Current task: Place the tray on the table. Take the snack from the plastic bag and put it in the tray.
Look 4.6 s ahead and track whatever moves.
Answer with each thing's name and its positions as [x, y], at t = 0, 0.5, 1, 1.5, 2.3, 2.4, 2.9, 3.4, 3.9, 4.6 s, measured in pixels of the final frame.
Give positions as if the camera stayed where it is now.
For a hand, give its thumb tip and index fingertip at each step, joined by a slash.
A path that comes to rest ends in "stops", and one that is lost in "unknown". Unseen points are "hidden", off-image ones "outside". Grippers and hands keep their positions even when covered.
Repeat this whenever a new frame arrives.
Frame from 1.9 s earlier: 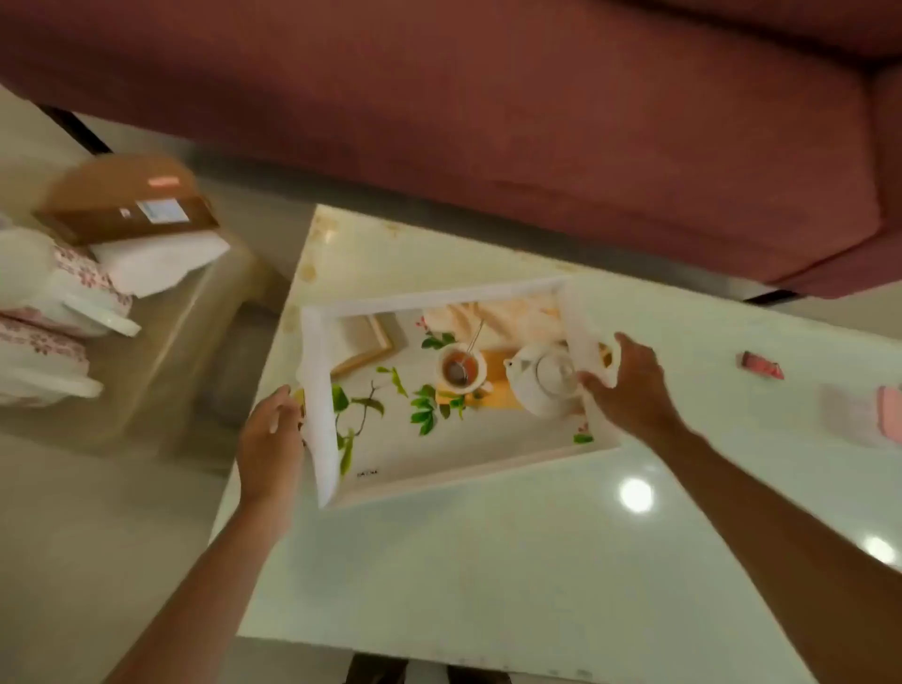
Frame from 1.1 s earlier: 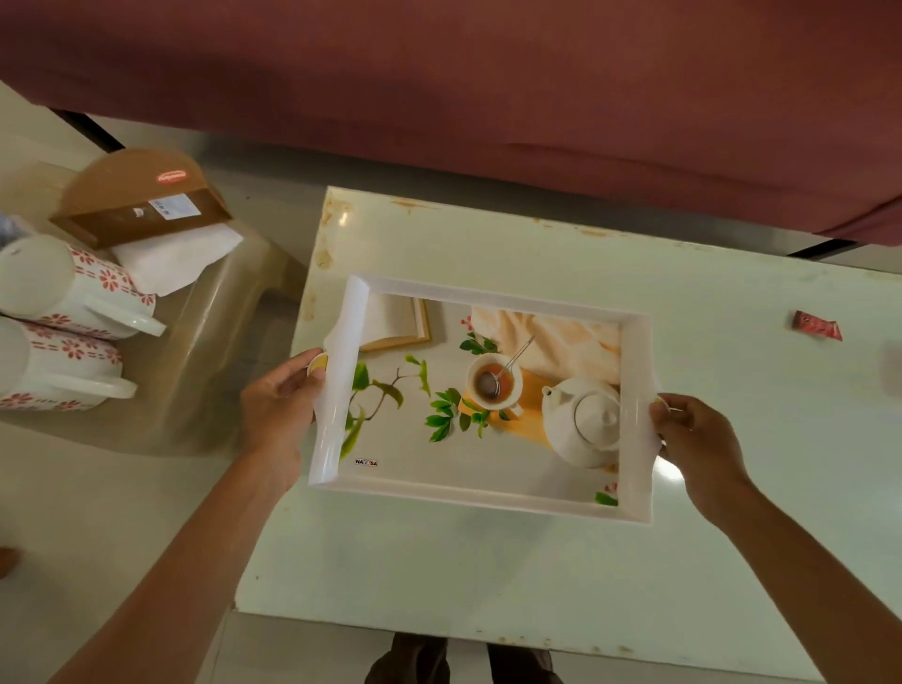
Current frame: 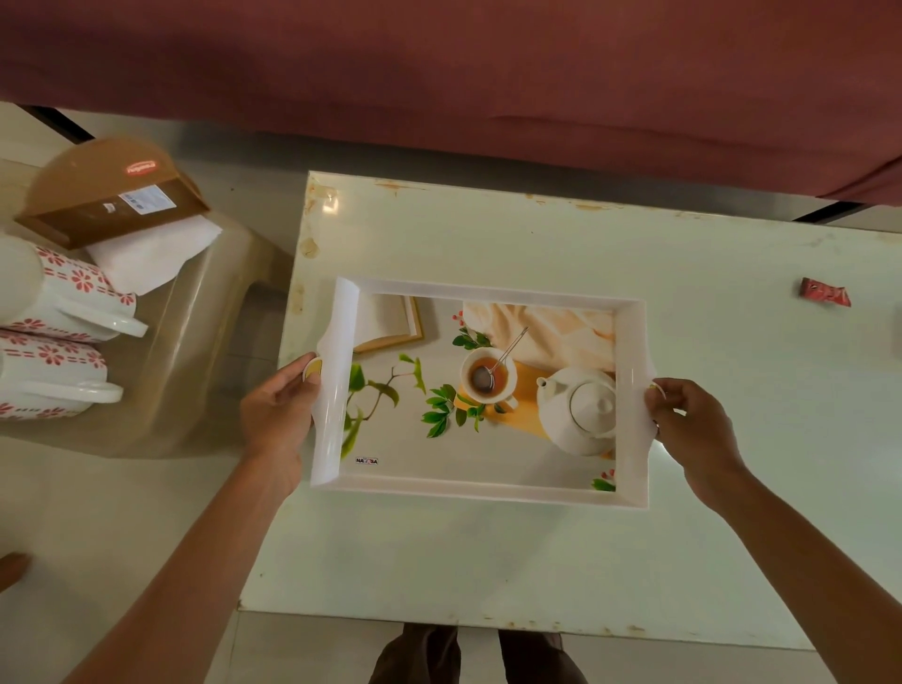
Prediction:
white printed serving tray: [482, 394] [488, 395] [517, 385] stops
clear zip bag with blue seal: outside outside outside outside [18, 193] [21, 189] outside [383, 299] [513, 381] [477, 384]
left hand: [319, 378]/[310, 358] [315, 373]/[302, 355] [262, 450]/[232, 398] [1, 549]/outside outside outside unknown
right hand: [651, 388]/[649, 384] [641, 394]/[661, 368] [501, 450]/[542, 369] [308, 433]/[351, 330] outside outside unknown

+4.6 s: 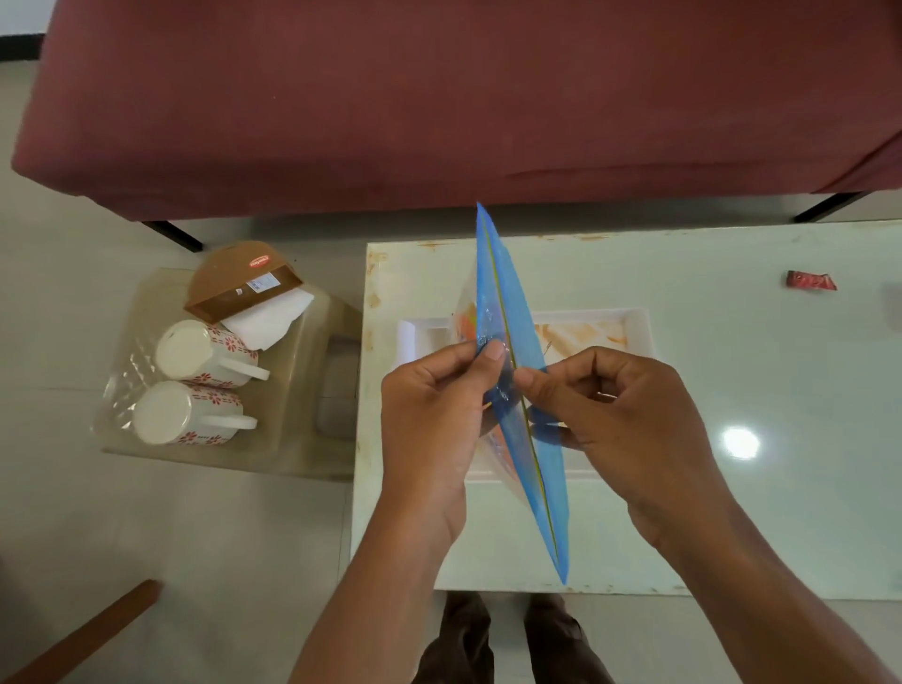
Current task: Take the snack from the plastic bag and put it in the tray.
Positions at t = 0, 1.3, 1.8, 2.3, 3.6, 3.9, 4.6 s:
clear zip bag with blue seal: [514, 388] [472, 383] [479, 378] [474, 408] [500, 418] [491, 421] [492, 393]
orange Kurkure snack packet: hidden hidden hidden hidden hidden [705, 321] [639, 326]
left hand: [500, 345]/[513, 340] [404, 347]/[422, 375] [325, 326]/[336, 310] [391, 359]/[415, 356] [392, 391]/[415, 395] [391, 379]/[403, 385] [386, 372]/[410, 361]
right hand: [518, 371]/[530, 386] [530, 364]/[523, 388] [620, 348]/[624, 368] [500, 388]/[503, 395] unknown

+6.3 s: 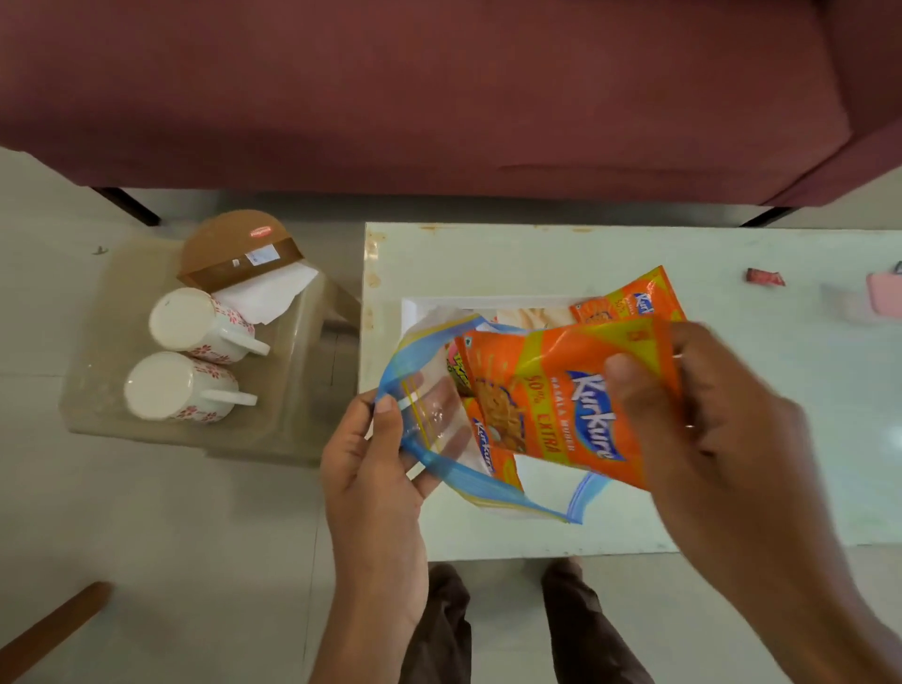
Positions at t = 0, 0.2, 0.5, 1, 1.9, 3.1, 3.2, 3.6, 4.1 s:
clear zip bag with blue seal: [472, 420] [502, 402] [512, 377] [534, 381] [581, 407] [509, 369] [504, 366] [484, 372] [502, 370]
orange Kurkure snack packet: [571, 398] [671, 386] [757, 377] [639, 420] hidden [658, 403] stops
orange Kurkure snack packet: hidden [497, 426] [497, 426] [497, 426] [497, 426] [700, 228] [720, 208] [603, 306] [590, 309]
left hand: [389, 396]/[425, 383] [397, 383]/[428, 372] [411, 371]/[440, 355] [446, 387]/[473, 359] [490, 392]/[520, 380] unknown

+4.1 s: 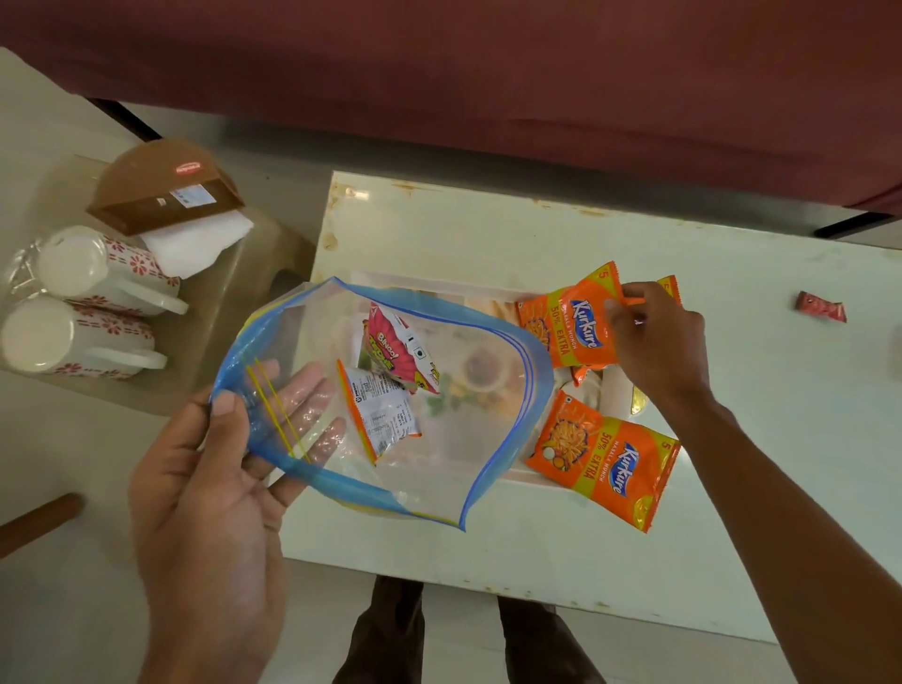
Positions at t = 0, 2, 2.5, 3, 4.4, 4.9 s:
clear zip bag with blue seal: [383, 399] [301, 406] [297, 400] [340, 427] [237, 481] [279, 400]
pink snack packet: [399, 350] hidden [589, 452] [564, 450] [559, 442] [559, 442]
left hand: [232, 395]/[269, 361] [119, 409]/[169, 383] [109, 438]/[182, 418] [180, 442]/[230, 405] [107, 437]/[143, 432] [125, 408]/[164, 381]

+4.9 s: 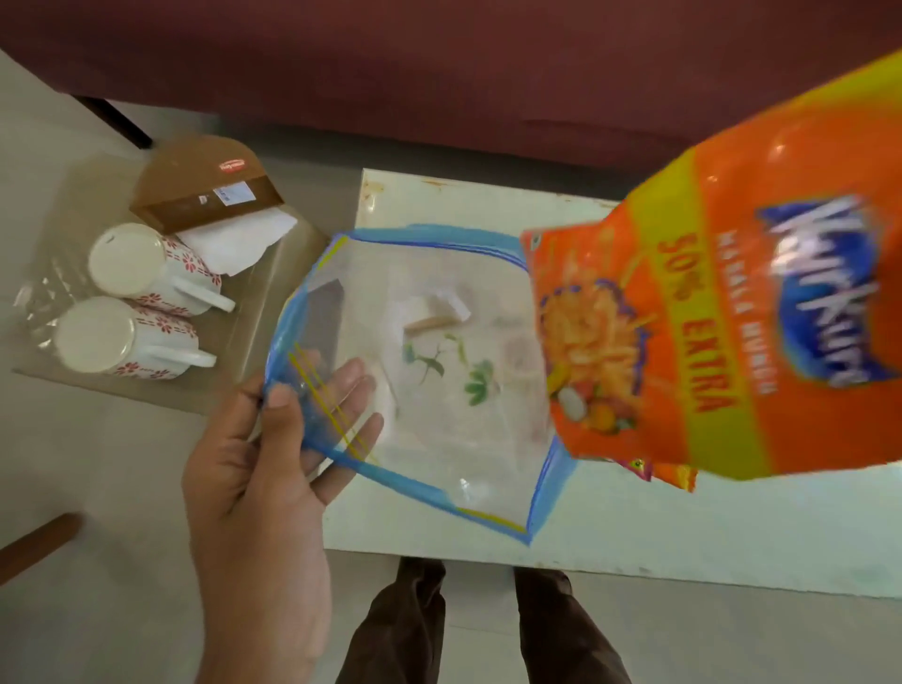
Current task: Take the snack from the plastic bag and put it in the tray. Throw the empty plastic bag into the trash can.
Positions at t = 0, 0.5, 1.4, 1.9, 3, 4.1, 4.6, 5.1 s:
clear zip bag with blue seal: [416, 374] [379, 396] [452, 393] [683, 402] [889, 560] outside outside outside
orange Kurkure snack packet: hidden [642, 280] [585, 306] stops
left hand: [276, 386]/[315, 358] [250, 407]/[283, 367] [327, 389]/[346, 346] [847, 550]/[771, 420] [855, 490]/[887, 478] outside outside outside

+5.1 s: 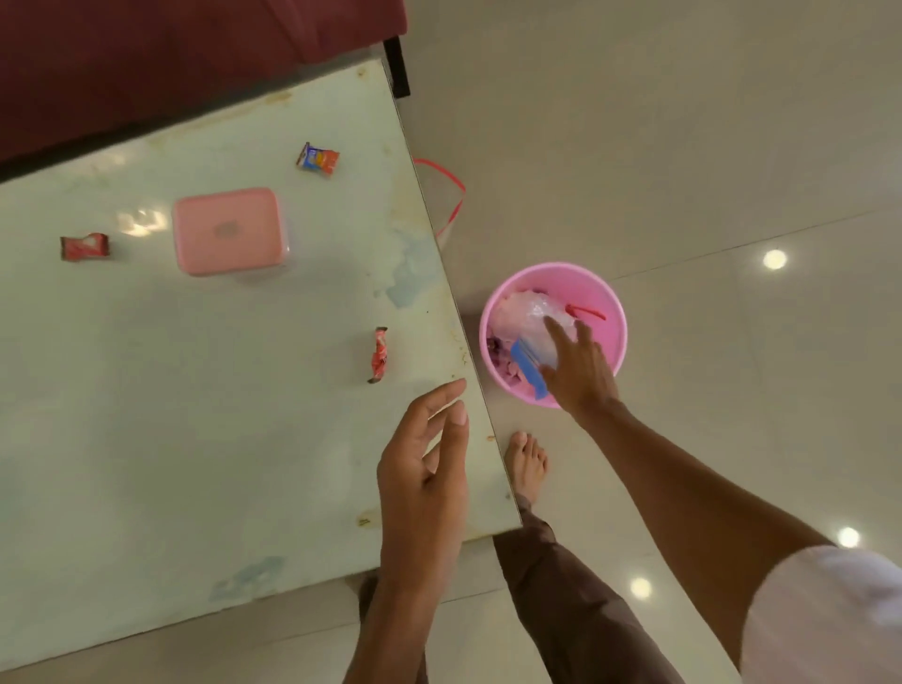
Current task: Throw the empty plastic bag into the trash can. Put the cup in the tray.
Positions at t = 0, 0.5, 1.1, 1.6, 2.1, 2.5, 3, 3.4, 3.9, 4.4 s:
clear zip bag with blue seal: [533, 338] [520, 377] [520, 377] hidden hidden hidden hidden hidden hidden hidden
left hand: [459, 405]/[463, 380] [357, 459]/[369, 422] outside outside outside outside outside outside outside outside
right hand: [545, 364]/[549, 316] [526, 350]/[525, 325] [202, 550]/[230, 465] outside outside outside outside outside outside outside

